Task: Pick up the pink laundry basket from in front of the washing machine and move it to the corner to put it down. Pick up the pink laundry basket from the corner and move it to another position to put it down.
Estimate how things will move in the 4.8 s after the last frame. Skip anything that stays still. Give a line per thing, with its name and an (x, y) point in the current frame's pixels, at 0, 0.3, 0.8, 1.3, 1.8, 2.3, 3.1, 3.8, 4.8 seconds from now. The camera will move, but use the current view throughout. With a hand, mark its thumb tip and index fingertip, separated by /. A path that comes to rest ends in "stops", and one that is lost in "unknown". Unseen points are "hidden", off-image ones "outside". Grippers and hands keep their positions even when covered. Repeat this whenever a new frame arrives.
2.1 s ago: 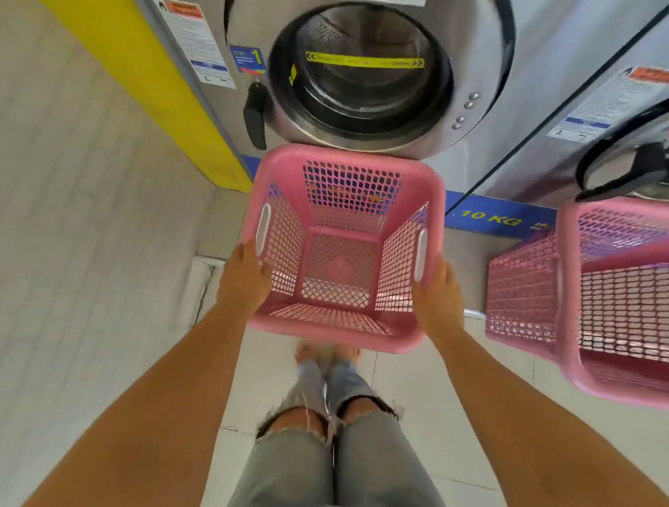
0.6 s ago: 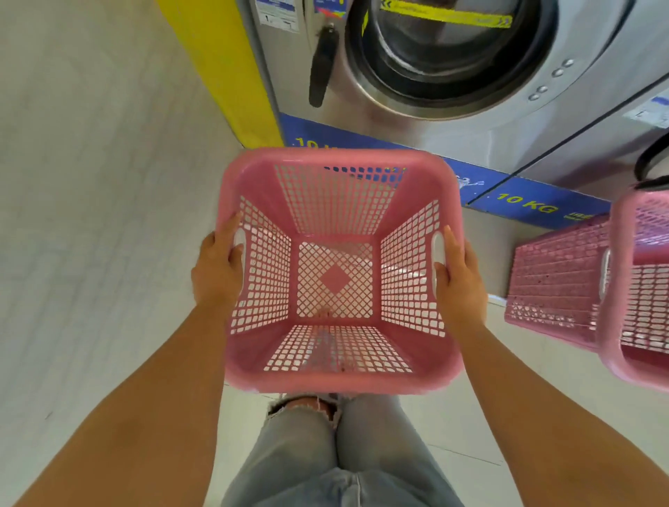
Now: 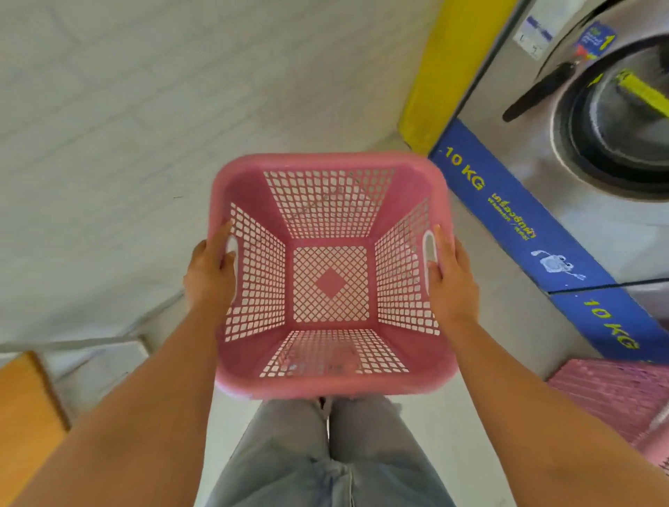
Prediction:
pink square laundry basket: (332, 276) (283, 305) (232, 339) (223, 335) (225, 325) (222, 323) (187, 297) stops
left hand: (230, 252)/(226, 225) (128, 326)/(121, 299) (27, 414)/(17, 386) (56, 393)/(52, 365) (87, 368)/(81, 346) (105, 371)/(84, 353) (171, 392)/(163, 375) outside/(423, 487) outside
right hand: (432, 262)/(439, 226) (339, 282)/(337, 247) (226, 314)/(217, 284) (215, 295)/(205, 273) (219, 288)/(209, 269) (217, 297)/(208, 271) (272, 390)/(285, 357) outside outside

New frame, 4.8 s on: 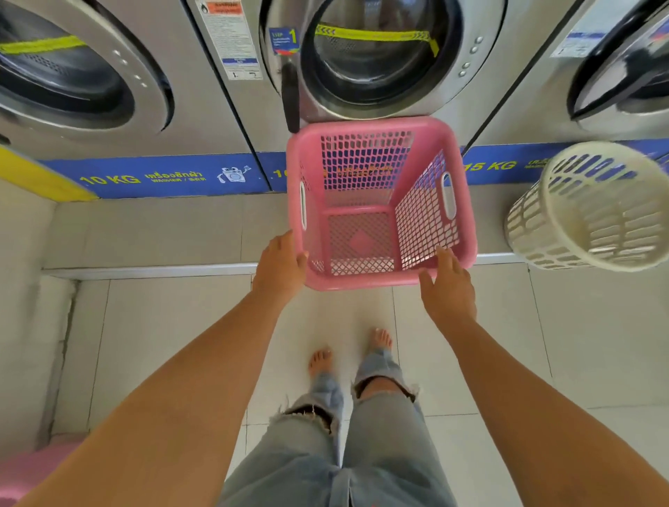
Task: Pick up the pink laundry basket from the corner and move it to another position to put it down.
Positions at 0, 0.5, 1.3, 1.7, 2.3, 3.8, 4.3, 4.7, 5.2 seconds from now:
pink square laundry basket: (376, 206) (375, 208) (370, 230) (332, 276) (171, 410) outside outside (61, 503) (39, 498)
left hand: (302, 253)/(292, 233) (316, 213)/(299, 194) (298, 220)/(294, 191) (239, 298)/(227, 265) outside outside outside outside outside
right hand: (424, 271)/(438, 250) (455, 210)/(463, 188) (454, 202)/(450, 177) (415, 233)/(405, 204) (202, 375)/(167, 349) outside outside outside outside

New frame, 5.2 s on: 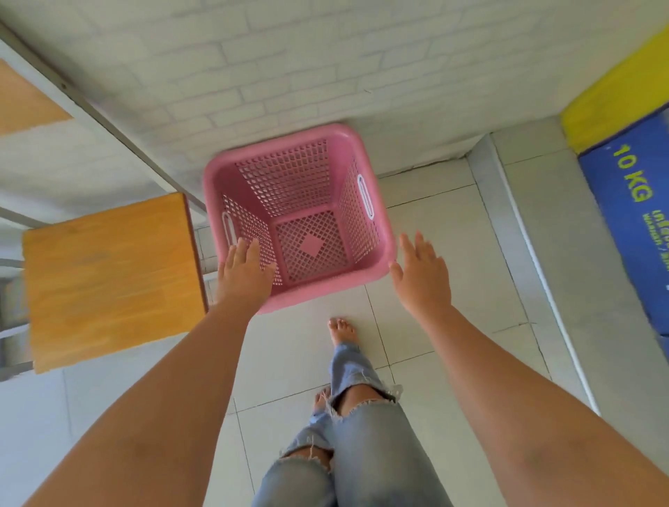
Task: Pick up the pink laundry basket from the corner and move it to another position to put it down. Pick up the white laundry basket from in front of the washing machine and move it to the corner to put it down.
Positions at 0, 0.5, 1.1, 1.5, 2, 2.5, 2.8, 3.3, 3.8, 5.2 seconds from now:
white round laundry basket: outside outside outside outside outside outside outside outside outside (597, 460)
left hand: (271, 260)/(252, 237) (401, 386)/(396, 343) outside outside outside outside outside outside outside outside/(607, 495)
right hand: (395, 262)/(406, 234) (538, 490)/(563, 462) outside outside outside outside outside outside outside outside

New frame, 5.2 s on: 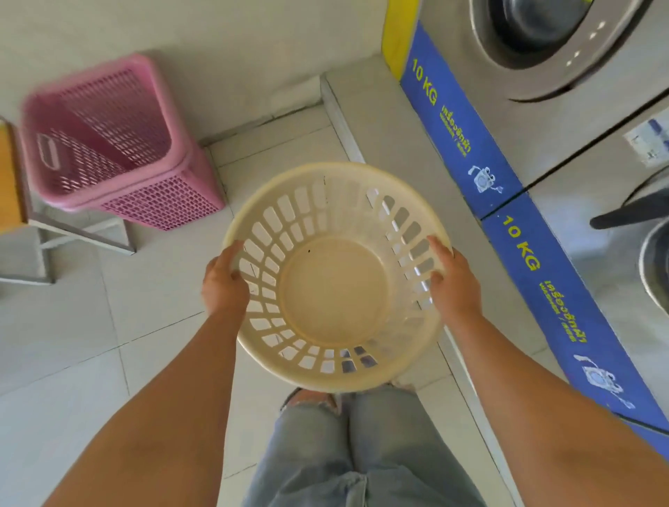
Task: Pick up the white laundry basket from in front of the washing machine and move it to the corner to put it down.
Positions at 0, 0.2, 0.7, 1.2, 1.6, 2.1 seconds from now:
white round laundry basket: (337, 279) (319, 233) (280, 149) (273, 111) (269, 124) (271, 140)
left hand: (228, 276)/(238, 241) (208, 226)/(215, 195) (177, 127)/(186, 105) (192, 94)/(195, 76) (203, 116)/(205, 100) (217, 139)/(215, 123)
right hand: (438, 276)/(431, 238) (411, 210)/(401, 177) (349, 103)/(341, 75) (325, 58)/(318, 39) (311, 83)/(303, 68) (309, 106)/(298, 92)

